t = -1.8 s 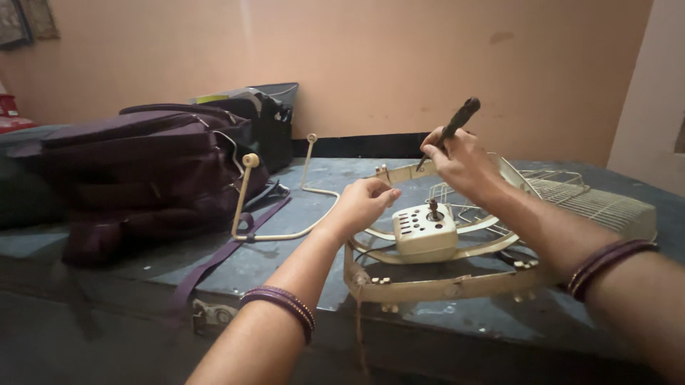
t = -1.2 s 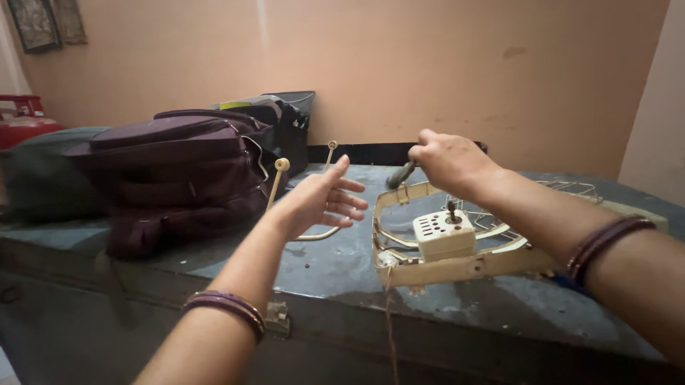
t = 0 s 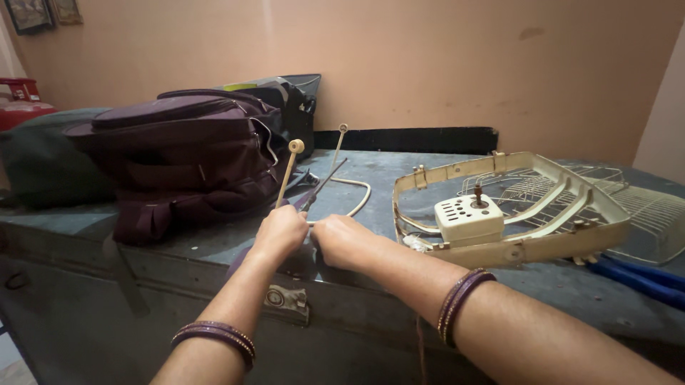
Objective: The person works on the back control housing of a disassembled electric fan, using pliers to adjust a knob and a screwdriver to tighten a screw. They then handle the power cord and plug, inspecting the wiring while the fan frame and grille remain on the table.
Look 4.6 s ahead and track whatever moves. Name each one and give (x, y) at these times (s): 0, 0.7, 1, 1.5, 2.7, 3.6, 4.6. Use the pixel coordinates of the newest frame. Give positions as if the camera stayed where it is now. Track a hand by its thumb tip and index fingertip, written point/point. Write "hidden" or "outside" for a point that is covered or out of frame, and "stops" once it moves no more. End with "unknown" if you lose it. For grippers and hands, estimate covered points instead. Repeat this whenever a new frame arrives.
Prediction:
black-handled screwdriver: (308, 198) (341, 220) (346, 229) (345, 235) stops
cream fan frame with motor: (473, 219) (459, 230) (470, 222) (475, 226) (477, 200) (475, 188) (465, 190)
left hand: (305, 213)/(296, 223) (330, 236)/(324, 236) (340, 240)/(328, 237) (491, 201)/(458, 183) (514, 183)/(488, 162) (433, 122)/(417, 162) (404, 124)/(399, 163)
right hand: (330, 249)/(326, 247) (399, 190)/(399, 189) (448, 184)/(447, 182) (515, 165)/(515, 161) (584, 106)/(577, 114) (527, 179)/(523, 181) (516, 198)/(513, 192)

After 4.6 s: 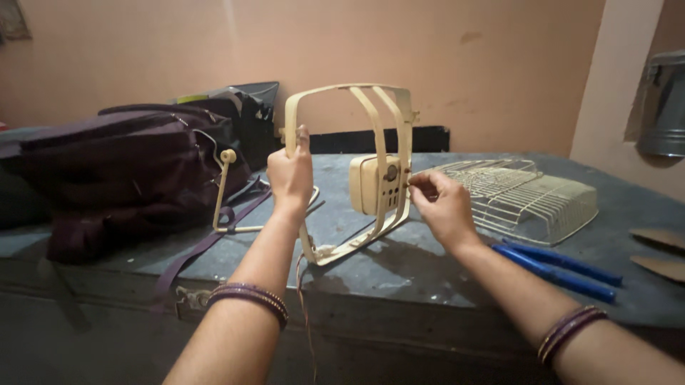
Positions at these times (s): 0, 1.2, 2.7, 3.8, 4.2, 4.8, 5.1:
left hand: (303, 127)/(308, 163) (301, 127)/(309, 160) (376, 170)/(333, 126) (380, 177)/(372, 171) stops
right hand: (413, 188)/(411, 184) (410, 182)/(411, 180) (405, 177)/(410, 178) (400, 182)/(405, 178) stops

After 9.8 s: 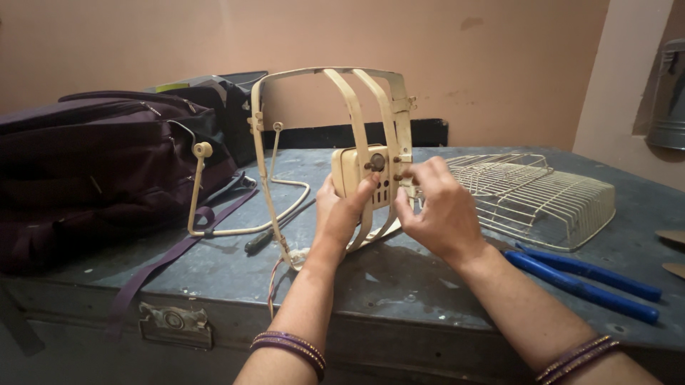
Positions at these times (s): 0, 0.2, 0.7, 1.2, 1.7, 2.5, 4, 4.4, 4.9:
cream fan frame with motor: (361, 173) (360, 174) (361, 172) (358, 175) (361, 175) (360, 175) (370, 180) (374, 197) (384, 211)
left hand: (376, 177)/(365, 167) (375, 177)/(366, 167) (375, 176)/(364, 167) (374, 176)/(363, 168) (376, 181)/(366, 169) (376, 179)/(366, 170) (383, 206)/(351, 190) (377, 238)/(361, 203) (377, 242)/(368, 199)
right hand: (403, 190)/(407, 184) (406, 191)/(407, 177) (411, 192)/(406, 183) (396, 185)/(400, 176) (405, 184)/(407, 177) (404, 185)/(404, 179) (393, 185)/(391, 172) (397, 222)/(398, 178) (409, 236)/(410, 229)

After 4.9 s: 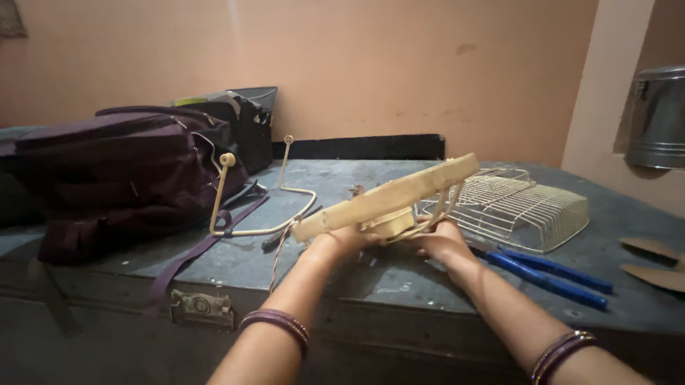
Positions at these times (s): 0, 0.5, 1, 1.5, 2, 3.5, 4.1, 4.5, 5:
cream fan frame with motor: (389, 214) (391, 218) (402, 222) (383, 233) stops
red and twisted brown power cord: (276, 262) (276, 262) (276, 262) (280, 330) (293, 329) (336, 197) (267, 232) (287, 233) (337, 191)
left hand: (380, 243)/(373, 205) (385, 235)/(386, 215) (395, 260)/(371, 212) (313, 258)/(301, 266) (291, 276)/(284, 283) (344, 215)/(351, 246) (315, 142)/(314, 170) (314, 151)/(306, 154) (334, 158)/(331, 182)
right hand: (408, 238)/(410, 232) (433, 245)/(434, 231) (459, 234)/(465, 200) (500, 195)/(507, 157) (340, 239)/(337, 226) (352, 145)/(357, 152) (301, 270)/(334, 257) (320, 251)/(312, 259) (349, 191)/(354, 191)

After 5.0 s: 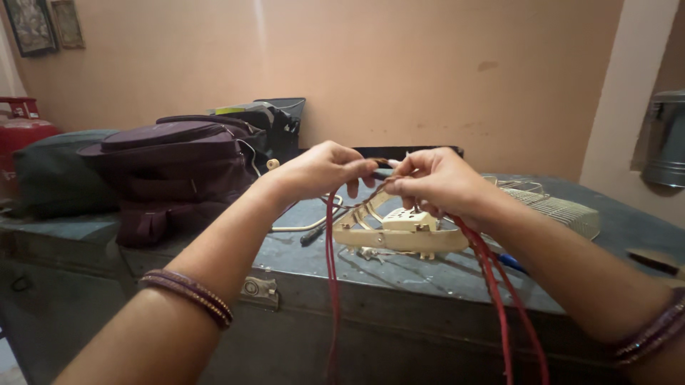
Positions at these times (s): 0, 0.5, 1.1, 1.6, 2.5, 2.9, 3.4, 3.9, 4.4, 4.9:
red and twisted brown power cord: (380, 187) (348, 235) (396, 226) (387, 196) (413, 176) (378, 133) (372, 161) (404, 159) (350, 131) (360, 132)
left hand: (374, 161)/(369, 181) (359, 108)/(361, 130) (394, 217)/(400, 217) (364, 184)/(353, 186) (411, 189)/(401, 196) (312, 116)/(310, 126) (315, 166)/(306, 166) (339, 227)/(339, 236) (382, 187)/(395, 207) (285, 129)/(294, 142)
right hand: (386, 189)/(389, 189) (387, 251)/(380, 262) (402, 223)/(403, 232) (419, 234)/(411, 231) (421, 191)/(421, 190) (444, 266)/(453, 270) (447, 174)/(445, 170) (462, 141)/(451, 142) (476, 59)/(445, 73) (451, 170)/(449, 186)

